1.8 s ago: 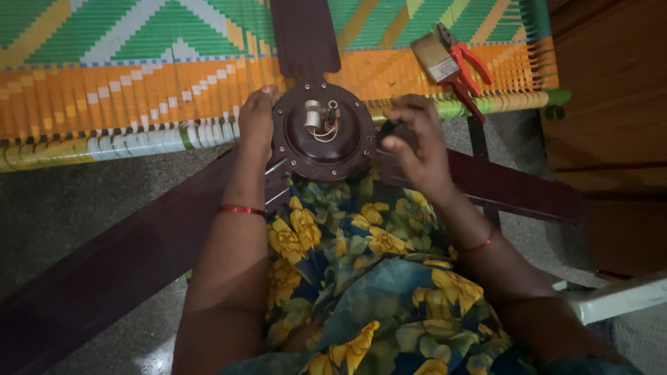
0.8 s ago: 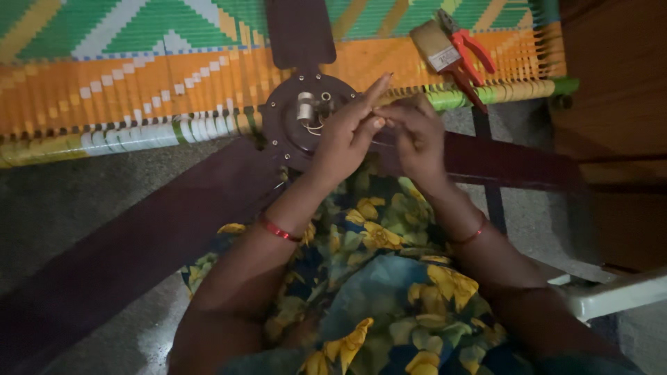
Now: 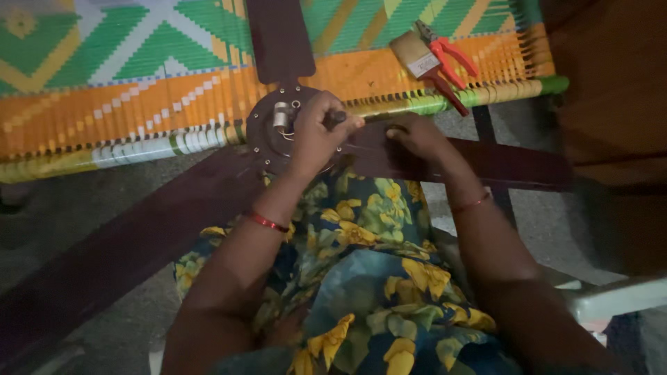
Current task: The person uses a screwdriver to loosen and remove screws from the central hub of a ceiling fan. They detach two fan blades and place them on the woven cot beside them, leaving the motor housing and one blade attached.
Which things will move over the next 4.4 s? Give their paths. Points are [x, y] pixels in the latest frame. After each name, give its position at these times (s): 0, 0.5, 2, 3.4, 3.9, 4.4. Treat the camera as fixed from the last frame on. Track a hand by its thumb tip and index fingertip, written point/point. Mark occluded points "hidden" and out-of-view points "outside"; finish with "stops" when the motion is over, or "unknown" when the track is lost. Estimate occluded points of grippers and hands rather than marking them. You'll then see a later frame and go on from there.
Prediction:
brown fan blade: [467, 161] [473, 164] [470, 176] [479, 190] stops
black-handled screwdriver: [338, 119] [334, 117] [327, 122] [326, 118] [326, 117] [320, 115]
left hand: [358, 119]/[338, 116] [319, 102]/[346, 103] [321, 105]/[340, 105] [336, 120]/[337, 102] [335, 120]/[332, 85] [329, 117]/[331, 104]

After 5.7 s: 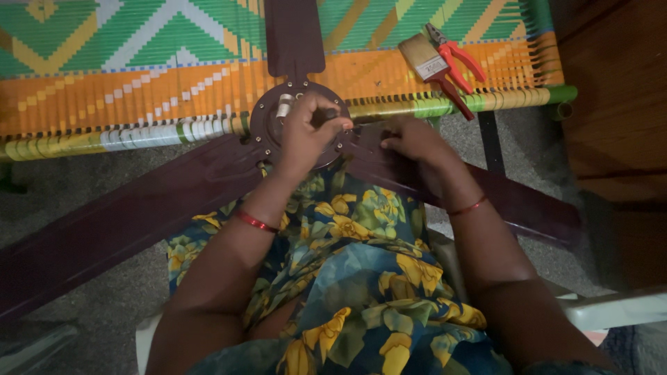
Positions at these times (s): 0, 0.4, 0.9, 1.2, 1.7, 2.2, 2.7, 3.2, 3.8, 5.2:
brown fan blade: [477, 193] [483, 199] [470, 208] [470, 209] [468, 209] [467, 212] [469, 212] [469, 212] [469, 212] [433, 205]
black-handled screwdriver: [328, 116] [337, 118] [331, 115] [337, 115] [342, 111] [322, 107] [340, 116] [341, 118] [342, 117] [332, 106]
left hand: [348, 120]/[337, 108] [340, 120]/[349, 97] [341, 119]/[339, 107] [335, 115]/[342, 95] [353, 122]/[352, 98] [338, 99]/[320, 95] [348, 115]/[347, 80] [361, 127]/[351, 109] [344, 123]/[358, 110] [342, 111]/[335, 97]
right hand: [384, 146]/[384, 132] [391, 136]/[390, 129] [392, 138]/[392, 136] [393, 140]/[393, 137] [384, 142]/[382, 130] [366, 141]/[360, 128] [352, 138]/[354, 121] [369, 134]/[367, 123] [372, 137]/[369, 127] [375, 133]/[368, 126]

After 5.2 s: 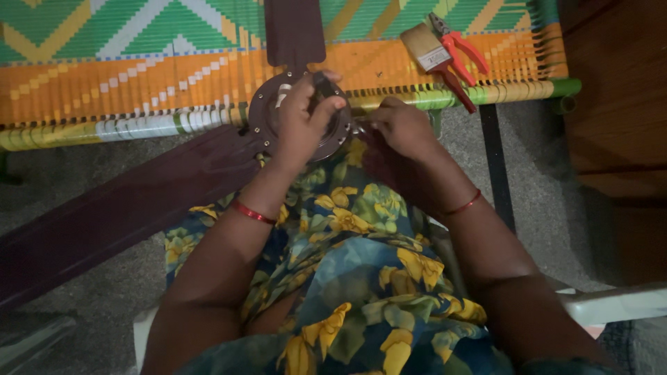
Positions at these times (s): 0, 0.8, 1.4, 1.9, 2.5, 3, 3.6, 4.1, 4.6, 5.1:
brown fan blade: [432, 198] [490, 123] [473, 138] [467, 140] [465, 142] [465, 139] [473, 127] [453, 85] [444, 94] [427, 108]
black-handled screwdriver: [331, 96] [321, 139] [337, 154] [335, 157] [334, 154] [334, 159] [331, 141] [323, 132] [322, 130] [312, 128]
left hand: [342, 101]/[335, 86] [332, 143]/[323, 137] [345, 166]/[339, 151] [344, 170]/[344, 147] [342, 163]/[340, 144] [343, 168]/[345, 152] [341, 145]/[335, 135] [335, 133]/[336, 125] [334, 131]/[337, 123] [325, 125]/[327, 118]
right hand: [375, 125]/[368, 117] [354, 138]/[358, 124] [358, 128]/[359, 127] [359, 124]/[359, 121] [359, 121]/[360, 119] [358, 120]/[359, 117] [357, 134]/[358, 124] [361, 167]/[358, 159] [389, 146]/[387, 118] [442, 124]/[447, 112]

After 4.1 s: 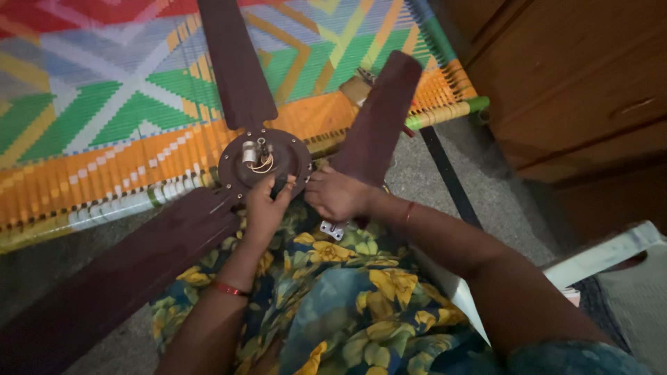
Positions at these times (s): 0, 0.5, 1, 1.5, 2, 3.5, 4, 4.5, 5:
brown fan blade: [378, 125] [373, 133] [368, 145] [428, 85] [438, 71] [405, 72] stops
black-handled screwdriver: [278, 185] [277, 184] [267, 184] [266, 181] [269, 179] [253, 167] [247, 163] [239, 159] [240, 160]
paintbrush with dark red handle: [359, 93] [359, 93] [359, 93] [359, 93] [359, 93] [356, 105] [349, 113] stops
orange-handled pliers: [368, 76] [368, 76] [368, 76] [368, 76] [368, 76] [358, 62] [347, 86] [341, 88] [348, 82]
left hand: [290, 185]/[289, 177] [288, 183]/[289, 175] [279, 179]/[279, 173] [281, 178]/[281, 172] [285, 178]/[286, 173] [270, 163]/[271, 156] [265, 157]/[266, 151] [254, 153]/[252, 146] [254, 153]/[251, 146]
right hand: [320, 209]/[316, 202] [340, 186]/[332, 162] [385, 156]/[387, 145] [453, 100]/[454, 84] [464, 76]/[465, 66] [360, 118]/[380, 107] [374, 120]/[379, 116] [352, 124]/[364, 120] [351, 134]/[350, 116]

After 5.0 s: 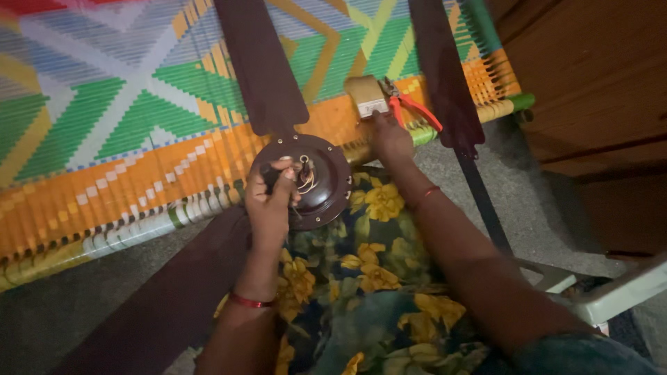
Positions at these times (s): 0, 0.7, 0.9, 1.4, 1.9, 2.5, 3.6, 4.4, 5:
black-handled screwdriver: [273, 180] [282, 180] [284, 179] [279, 185] [248, 185] [250, 185] [263, 177] [264, 174] [280, 174]
paintbrush with dark red handle: [372, 108] [387, 103] stops
left hand: [288, 172]/[285, 164] [298, 171]/[294, 158] [301, 173]/[296, 156] [288, 170]/[289, 155] [211, 176]/[234, 164] [212, 174]/[236, 163] [224, 170]/[243, 159] [228, 168]/[245, 155] [276, 171]/[274, 155]
right hand: [378, 131]/[377, 110] [365, 127]/[369, 104] [321, 176]/[318, 156] [357, 130]/[355, 125] [373, 119]/[371, 119] [356, 128]/[357, 123] [370, 114]/[370, 110] [367, 122]/[366, 117] [301, 195]/[292, 164]

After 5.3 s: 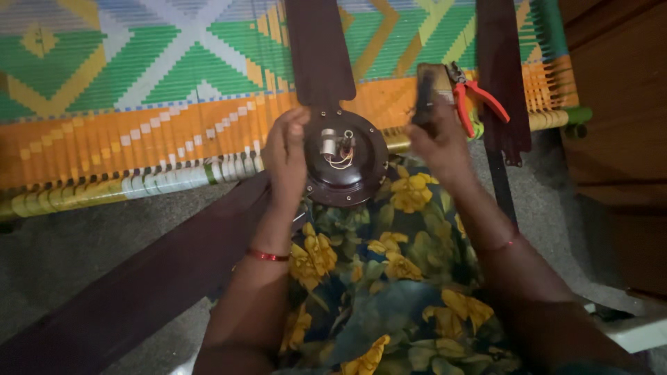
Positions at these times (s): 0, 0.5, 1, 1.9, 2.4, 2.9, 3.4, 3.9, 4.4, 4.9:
brown ceiling fan with round motor hub: [339, 157] [339, 158] [336, 157] [343, 179] stops
black-handled screwdriver: [423, 102] [435, 139] [402, 164] [413, 146] [414, 126] [400, 123] [398, 123] [389, 123] [394, 115] [390, 117]
left hand: [296, 125]/[299, 112] [284, 122]/[288, 122] [270, 115]/[283, 119] [312, 132]/[312, 136] [313, 133]/[312, 138] [312, 129]/[314, 137] [308, 124]/[313, 135] stops
right hand: [408, 128]/[416, 93] [444, 125]/[436, 128] [394, 160]/[387, 154] [403, 144]/[396, 147] [409, 130]/[442, 96] [399, 128]/[412, 107] [396, 127]/[410, 107] [388, 127]/[395, 107] [390, 116]/[394, 101] [391, 118]/[385, 113]

